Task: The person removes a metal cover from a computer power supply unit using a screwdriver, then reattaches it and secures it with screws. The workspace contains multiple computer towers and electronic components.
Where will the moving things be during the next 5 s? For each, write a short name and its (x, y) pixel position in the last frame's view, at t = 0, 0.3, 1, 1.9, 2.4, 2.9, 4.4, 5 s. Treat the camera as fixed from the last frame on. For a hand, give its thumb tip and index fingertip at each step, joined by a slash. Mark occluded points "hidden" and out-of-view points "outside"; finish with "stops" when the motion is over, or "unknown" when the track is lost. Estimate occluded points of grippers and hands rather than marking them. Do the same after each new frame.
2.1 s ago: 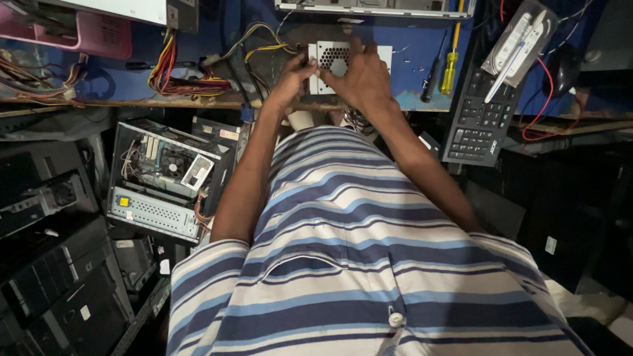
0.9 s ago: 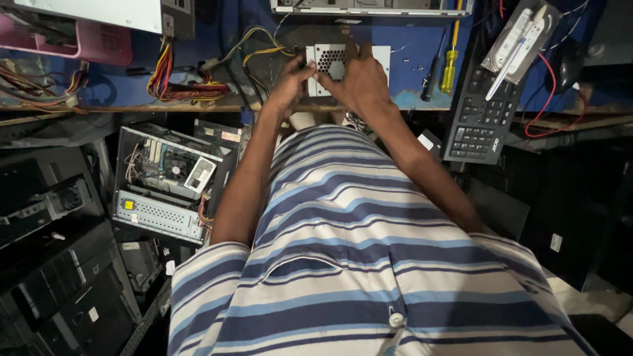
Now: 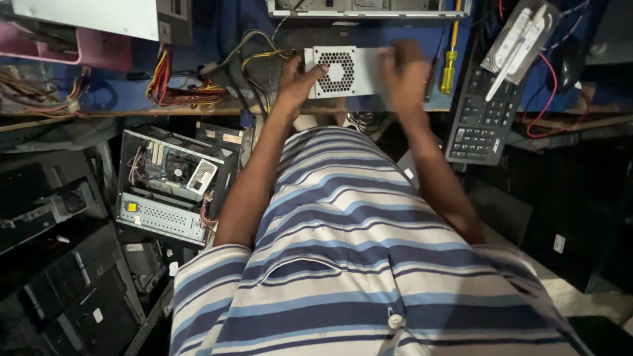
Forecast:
left hand: (324, 67)/(310, 55) (324, 70)/(322, 60) stops
right hand: (381, 55)/(383, 53) (394, 56)/(395, 43) (358, 73)/(353, 67) (327, 99)/(322, 90) (326, 101)/(321, 94) (321, 103)/(322, 93) (411, 74)/(415, 66) (395, 43)/(394, 42)

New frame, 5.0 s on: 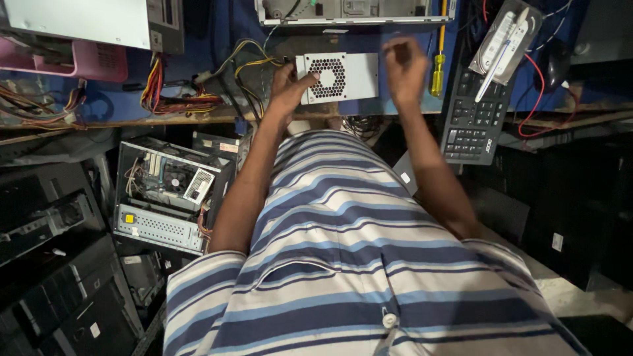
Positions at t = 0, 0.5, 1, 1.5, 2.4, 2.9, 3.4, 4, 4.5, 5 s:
right hand: (388, 49)/(386, 48) (353, 62)/(347, 54) (345, 60)/(346, 60) (348, 60)/(348, 56) (342, 65)/(348, 57) (351, 62)/(348, 59) (324, 65)/(319, 57) (318, 70)/(313, 62) stops

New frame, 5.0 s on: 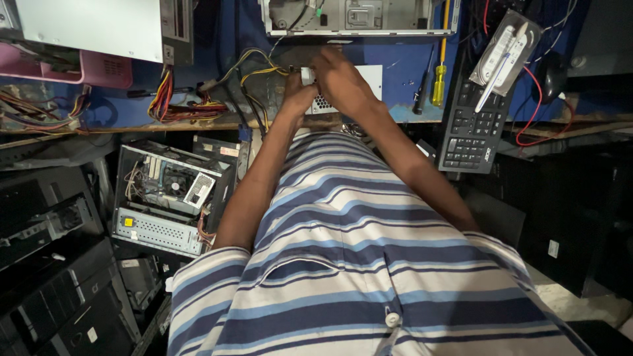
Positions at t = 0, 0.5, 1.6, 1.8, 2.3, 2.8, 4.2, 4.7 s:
left hand: (318, 87)/(322, 78) (317, 87)/(321, 77) (328, 84)/(325, 71) (329, 83)/(326, 71) (331, 91)/(328, 74) (331, 93)/(329, 81) (329, 85)/(329, 78) (327, 85)/(325, 75)
right hand: (319, 74)/(314, 66) (317, 75)/(315, 65) (392, 79)/(396, 77) (419, 102)/(423, 97) (416, 97)/(423, 90) (404, 97)/(406, 96) (350, 116)/(346, 109) (349, 113)/(349, 110)

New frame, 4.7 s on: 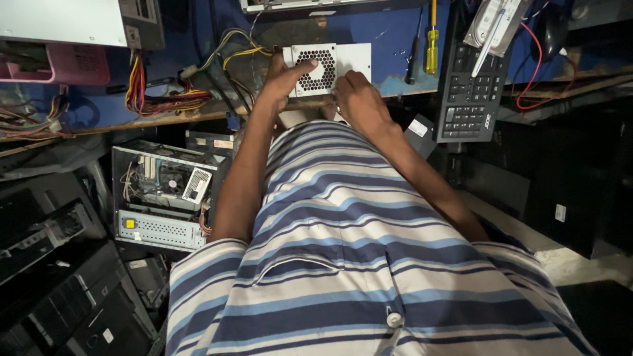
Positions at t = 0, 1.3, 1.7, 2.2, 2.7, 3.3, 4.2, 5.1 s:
yellow screwdriver: (433, 33) (433, 33) (433, 33) (433, 33) (433, 33) (433, 33) (435, 31) (440, 127)
right hand: (339, 94)/(339, 90) (414, 45)/(414, 42) (379, 45)/(377, 40) (343, 50)/(335, 45) (332, 52)/(334, 47) (336, 50)/(337, 47) (432, 50)/(441, 45) (503, 128)/(534, 115)

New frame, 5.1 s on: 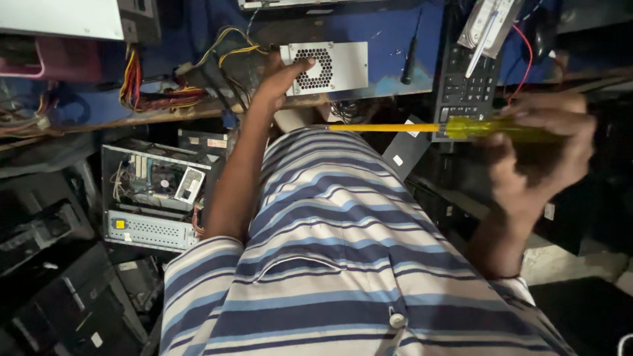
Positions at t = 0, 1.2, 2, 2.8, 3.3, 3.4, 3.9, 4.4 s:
yellow screwdriver: (440, 128) (412, 117) (378, 120) (363, 109) (353, 105) (349, 103) (342, 106) (334, 108)
right hand: (501, 129)/(531, 117) (453, 130)/(485, 128) (394, 137)/(416, 123) (435, 114)/(420, 102) (449, 120)/(402, 90) (452, 112)/(390, 109) (453, 124)/(374, 114) (403, 122)/(369, 108)

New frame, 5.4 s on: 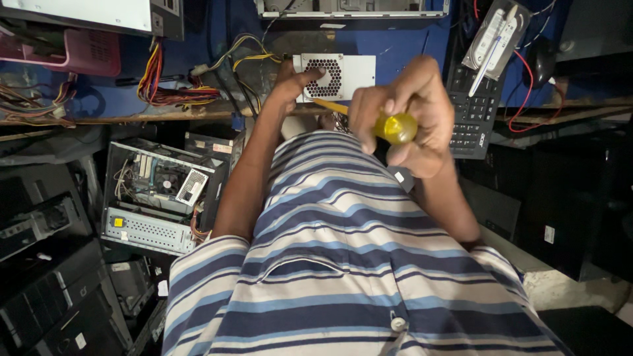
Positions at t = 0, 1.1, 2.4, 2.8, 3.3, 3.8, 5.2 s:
yellow screwdriver: (354, 112) (364, 110) (367, 109) (369, 109) (384, 106) (383, 98) (390, 100)
right hand: (443, 129)/(375, 122) (436, 132)/(402, 108) (441, 129)/(400, 123) (377, 129)/(390, 101) (407, 124)/(425, 101) (437, 105)/(423, 110) (476, 106)/(469, 89)

